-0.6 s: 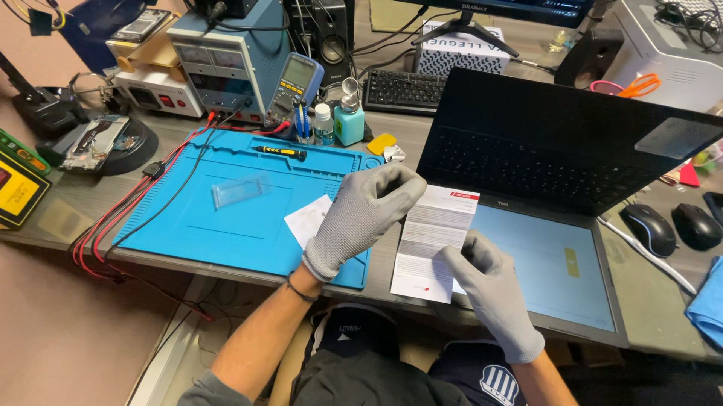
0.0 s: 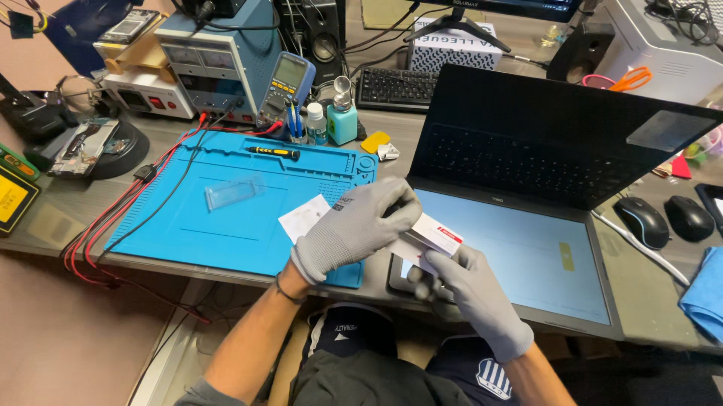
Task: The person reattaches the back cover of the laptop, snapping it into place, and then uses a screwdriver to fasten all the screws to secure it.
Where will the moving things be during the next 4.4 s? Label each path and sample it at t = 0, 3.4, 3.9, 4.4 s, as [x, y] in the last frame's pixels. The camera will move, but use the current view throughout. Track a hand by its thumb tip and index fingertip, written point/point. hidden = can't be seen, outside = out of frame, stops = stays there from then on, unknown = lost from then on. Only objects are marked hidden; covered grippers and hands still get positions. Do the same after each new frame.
black Dell laptop: [522, 194] [544, 150] [556, 144] [538, 170]
white and red folded leaflet: [427, 240] [367, 120] stops
left hand: [409, 212]/[401, 220] [524, 54]/[496, 60] [524, 54]/[503, 64] [470, 93]/[458, 114]
right hand: [426, 256]/[418, 271] [492, 319]/[471, 314] unknown

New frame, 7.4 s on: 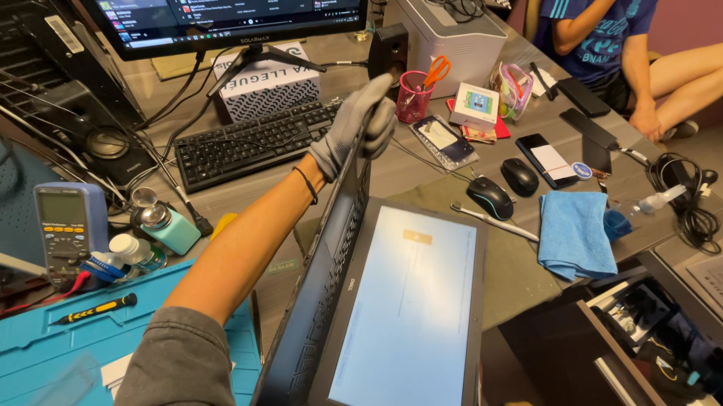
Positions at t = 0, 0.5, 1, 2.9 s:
black Dell laptop: [367, 276] [378, 274] [386, 272] [372, 271]
left hand: [389, 77]/[367, 132] [365, 59]/[344, 104] [249, 53]/[275, 94] [184, 362]/[242, 376]

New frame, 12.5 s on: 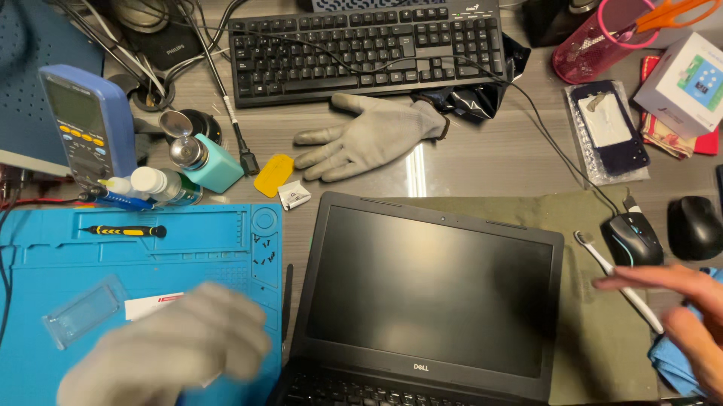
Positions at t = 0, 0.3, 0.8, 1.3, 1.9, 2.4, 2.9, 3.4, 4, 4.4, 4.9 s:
left hand: outside/[228, 345] [310, 228]/[327, 220] [318, 210]/[326, 187] [328, 214]/[333, 195] [338, 218]/[336, 184] [336, 219]/[336, 186] [336, 218]/[336, 185] [334, 218]/[335, 188] [298, 215]/[312, 170] [303, 220]/[324, 174] [304, 216]/[327, 177]
right hand: [668, 322]/[614, 274] [587, 222]/[572, 235] [612, 209]/[586, 214] [633, 211]/[597, 211] [604, 215]/[568, 200] [606, 225]/[572, 198] [600, 225]/[575, 193] [612, 222]/[585, 192] [619, 224]/[584, 199] [618, 222]/[579, 201] [617, 222]/[574, 204]

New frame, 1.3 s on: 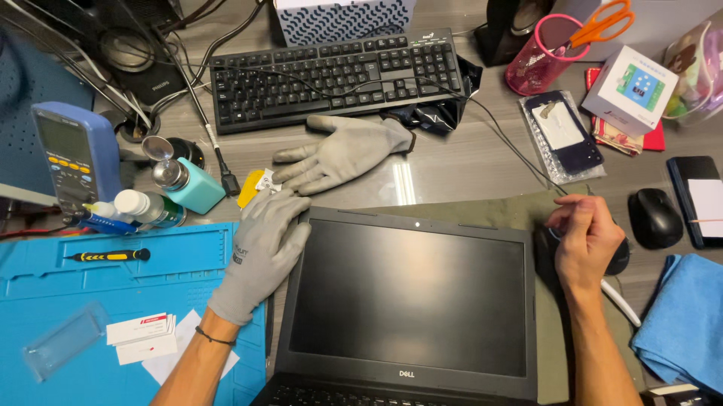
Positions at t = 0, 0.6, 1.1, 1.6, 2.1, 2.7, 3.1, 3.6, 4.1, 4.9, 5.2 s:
left hand: [304, 222]/[308, 203] [315, 226]/[311, 194] [313, 227]/[311, 196] [313, 226]/[311, 195] [311, 227]/[310, 198] [271, 221]/[286, 181] [275, 224]/[296, 183] [277, 221]/[299, 185] stops
right hand: [589, 198]/[559, 203] [562, 204]/[531, 195] [564, 212]/[533, 192] [558, 213]/[534, 187] [568, 209]/[544, 185] [574, 210]/[545, 193] [573, 208]/[540, 195] stops

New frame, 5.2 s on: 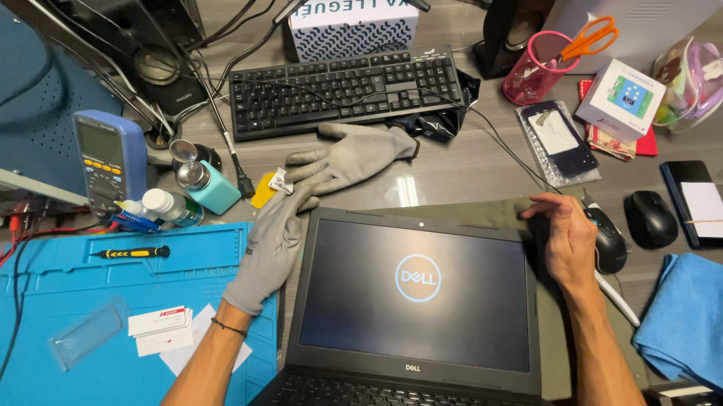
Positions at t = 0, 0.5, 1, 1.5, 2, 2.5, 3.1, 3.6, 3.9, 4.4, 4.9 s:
left hand: [292, 216]/[312, 186] [296, 217]/[312, 186] [304, 222]/[313, 190] [315, 226]/[320, 201] [294, 212]/[300, 189] [299, 221]/[308, 191] [308, 227]/[310, 225] [300, 228]/[279, 259] [304, 230]/[279, 263] [310, 235]/[286, 267] [305, 231]/[284, 265]
right hand: [565, 205]/[533, 199] [566, 206]/[534, 199] [556, 209]/[530, 202] [528, 209]/[526, 204] [535, 206]/[529, 204] [556, 204]/[526, 214] [581, 246]/[530, 222] [592, 230]/[571, 244] [641, 233]/[598, 249] [647, 230]/[604, 252] [635, 227]/[597, 251]

